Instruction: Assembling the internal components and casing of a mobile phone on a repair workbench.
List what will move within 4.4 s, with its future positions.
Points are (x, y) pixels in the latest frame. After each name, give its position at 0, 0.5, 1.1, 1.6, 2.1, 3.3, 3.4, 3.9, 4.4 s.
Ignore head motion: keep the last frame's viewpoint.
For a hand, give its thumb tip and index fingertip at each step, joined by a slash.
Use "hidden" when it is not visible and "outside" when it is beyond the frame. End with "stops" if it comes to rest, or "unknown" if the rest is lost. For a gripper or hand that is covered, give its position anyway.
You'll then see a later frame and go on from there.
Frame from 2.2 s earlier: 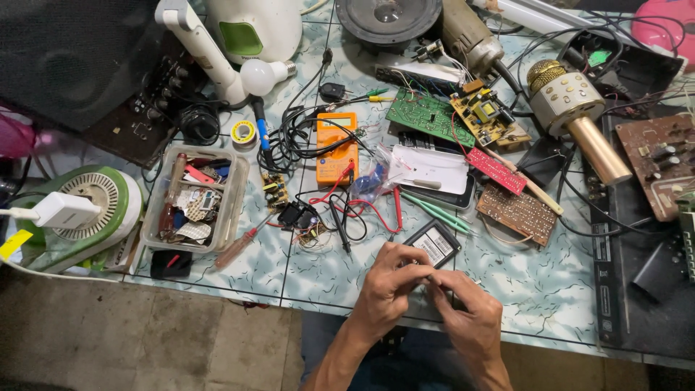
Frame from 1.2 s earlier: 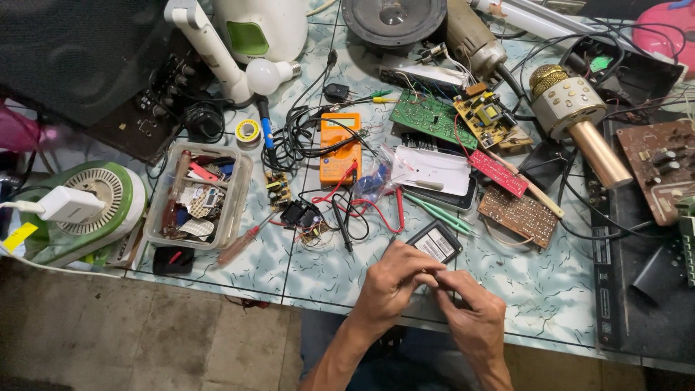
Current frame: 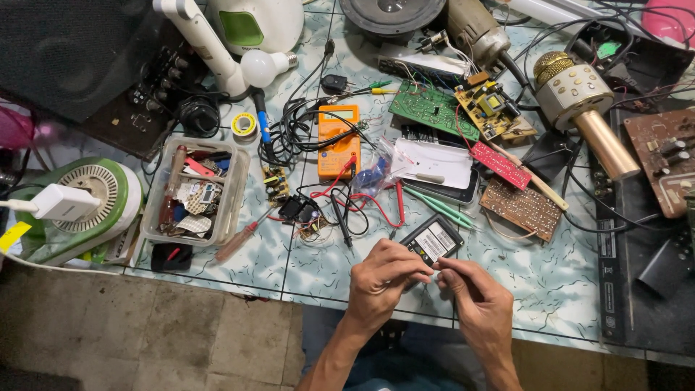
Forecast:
small black screwdriver: (454, 273) (455, 273) (449, 289) stops
left hand: (429, 273)/(430, 271) (429, 276)/(431, 272) (411, 276)/(433, 277) (438, 279)/(430, 268) (415, 273)/(436, 270) (416, 272)/(436, 269) (412, 273)/(435, 271) (438, 274)/(431, 268) (428, 272)/(443, 264)
right hand: (445, 273)/(438, 261) (445, 274)/(438, 263) (429, 279)/(426, 275) (425, 282)/(426, 271) (431, 277)/(426, 271) (429, 280)/(427, 268) (432, 279)/(427, 272) (427, 281)/(426, 268) (427, 283)/(431, 274)

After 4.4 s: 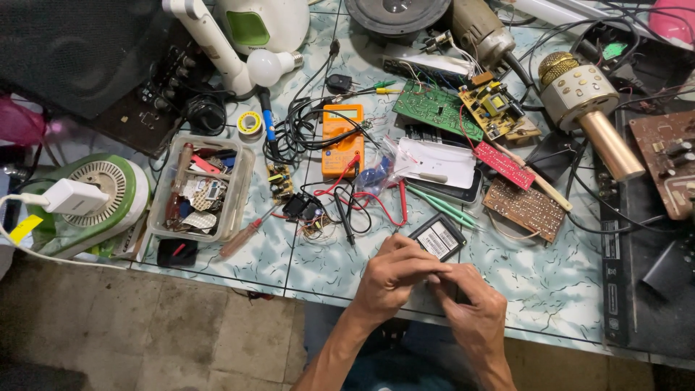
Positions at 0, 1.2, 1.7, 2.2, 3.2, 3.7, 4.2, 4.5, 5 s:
small black screwdriver: (450, 288) (452, 285) (460, 276) (451, 286) (455, 272) (456, 273) (454, 274) (451, 274) (439, 269)
left hand: (430, 270)/(444, 262) (436, 271)/(440, 260) (414, 272)/(439, 241) (424, 273)/(440, 252) (425, 265)/(436, 272) (425, 269)/(437, 278) (409, 274)/(434, 278) (416, 261)/(437, 275) (442, 224)/(453, 219)
right hand: (429, 281)/(432, 272) (435, 277)/(433, 266) (450, 277)/(446, 260) (430, 280)/(433, 265) (446, 272)/(440, 259) (447, 274)/(441, 259) (448, 277)/(442, 262) (436, 276)/(433, 259) (434, 271)/(428, 257)

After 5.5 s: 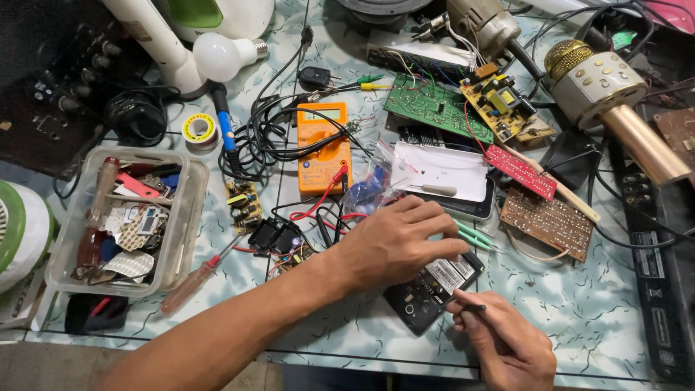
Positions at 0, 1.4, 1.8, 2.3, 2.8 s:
small black screwdriver: (470, 306) (461, 320) (462, 320) (488, 317) (532, 278)
left hand: (451, 249)/(461, 250) (448, 244)/(460, 239) (446, 243)/(453, 235) (419, 207)/(445, 197) (425, 203)/(418, 166)
right hand: (466, 312)/(455, 294) (452, 321)/(448, 307) (450, 320)/(450, 307) (479, 318)/(481, 306) (521, 280)/(532, 266)

